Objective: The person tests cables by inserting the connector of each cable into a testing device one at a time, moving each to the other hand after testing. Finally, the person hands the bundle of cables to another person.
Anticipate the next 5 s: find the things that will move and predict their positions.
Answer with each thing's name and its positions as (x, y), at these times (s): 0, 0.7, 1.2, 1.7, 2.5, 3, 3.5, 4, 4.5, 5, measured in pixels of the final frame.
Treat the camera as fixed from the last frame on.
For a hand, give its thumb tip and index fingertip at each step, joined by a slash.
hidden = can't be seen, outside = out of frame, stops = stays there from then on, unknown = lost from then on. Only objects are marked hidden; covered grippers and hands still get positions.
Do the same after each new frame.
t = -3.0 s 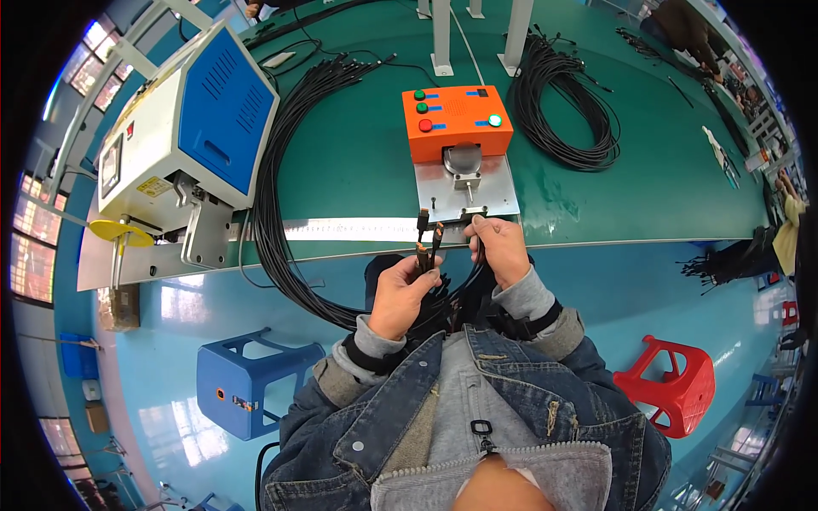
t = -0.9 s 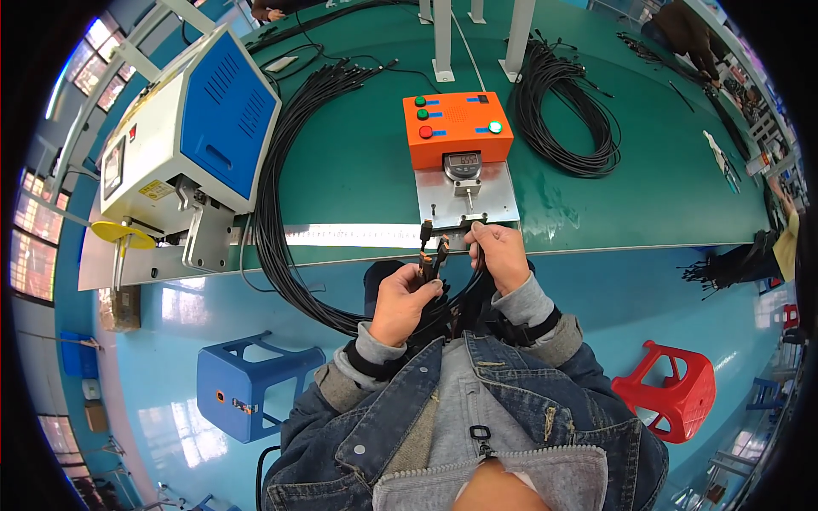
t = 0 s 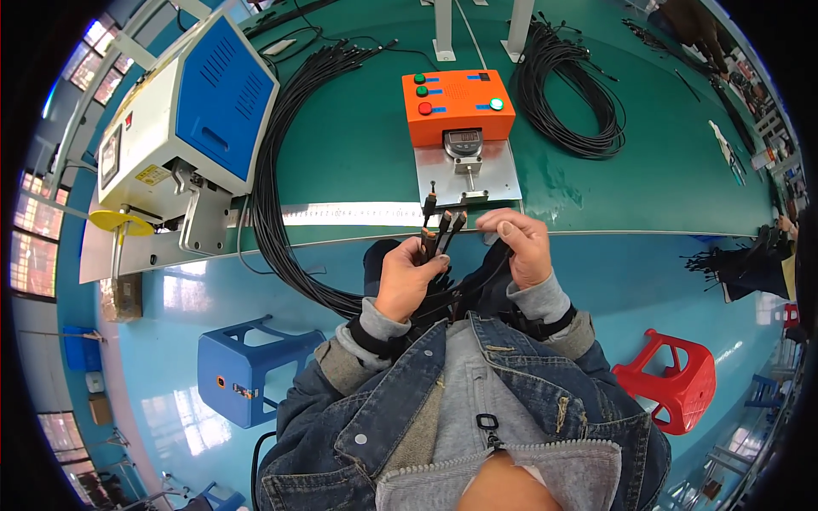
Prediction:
right hand: (499, 223)/(488, 229) (477, 218)/(464, 228) (482, 212)/(469, 225) (481, 212)/(469, 225) (481, 207)/(469, 220) (481, 207)/(468, 220) (476, 218)/(467, 231) (476, 213)/(467, 225) (479, 207)/(472, 223) (477, 203)/(472, 220)

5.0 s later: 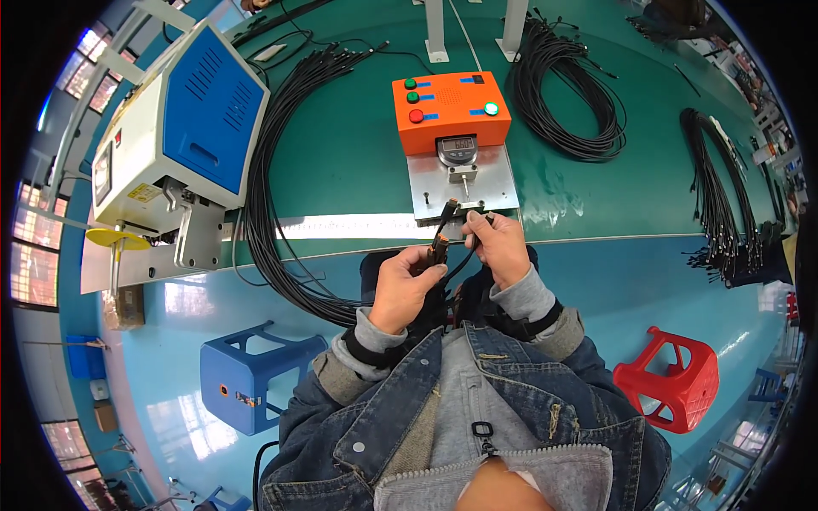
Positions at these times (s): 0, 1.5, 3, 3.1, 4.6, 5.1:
left hand: (443, 269)/(440, 261) (445, 246)/(439, 244) (443, 253)/(438, 250) stops

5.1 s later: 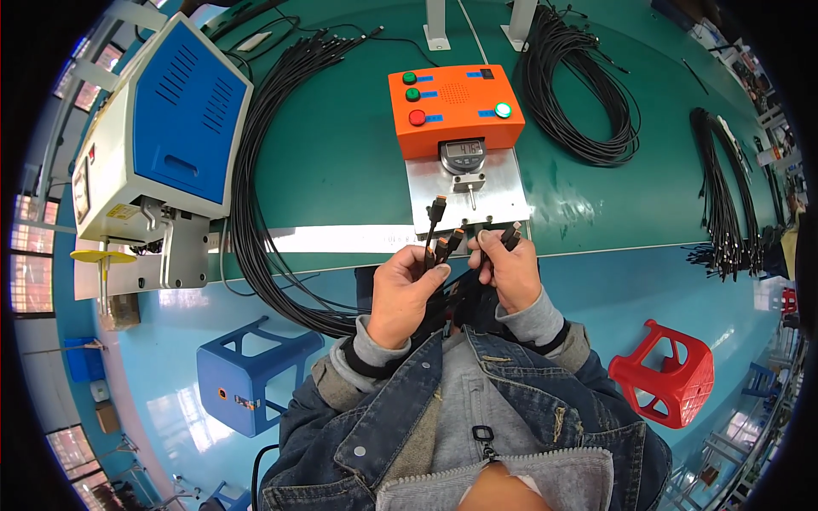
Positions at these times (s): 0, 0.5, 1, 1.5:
right hand: (485, 233)/(473, 246) (485, 234)/(472, 248) (491, 245)/(477, 257) (481, 265)/(473, 260)

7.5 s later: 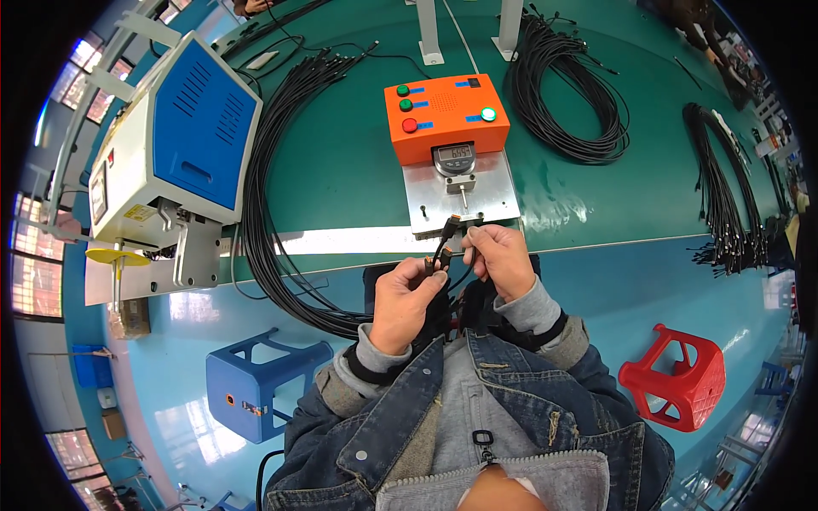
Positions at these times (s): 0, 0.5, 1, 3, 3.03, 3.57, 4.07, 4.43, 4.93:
right hand: (474, 229)/(466, 247) (473, 229)/(465, 246) (465, 261)/(460, 255) (474, 230)/(464, 247) (474, 230)/(464, 247) (483, 244)/(470, 250) (493, 230)/(477, 247) (475, 243)/(468, 260) (476, 238)/(464, 255)

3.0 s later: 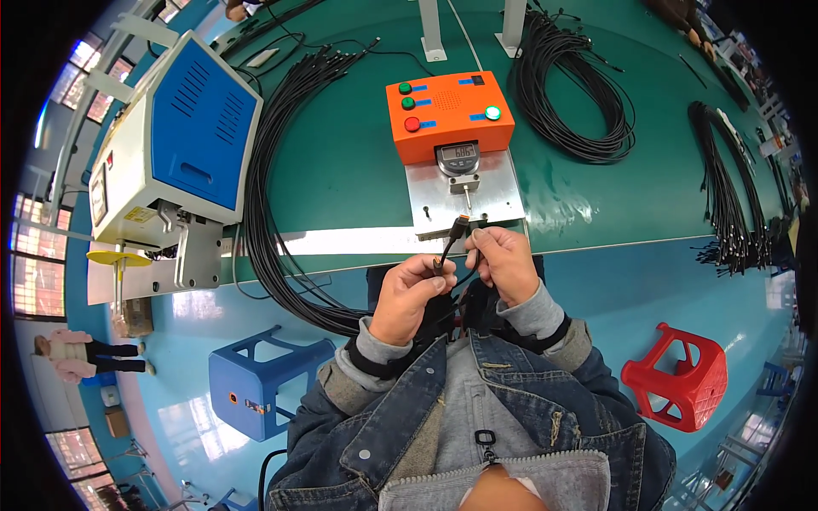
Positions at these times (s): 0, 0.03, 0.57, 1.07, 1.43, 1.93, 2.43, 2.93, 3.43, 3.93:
right hand: (478, 230)/(467, 247) (478, 230)/(467, 247) (487, 244)/(473, 250) (497, 231)/(481, 248) (478, 243)/(471, 261) (480, 238)/(468, 255) (477, 236)/(465, 252) (496, 251)/(485, 256) (478, 298)/(505, 260) (481, 245)/(465, 253)

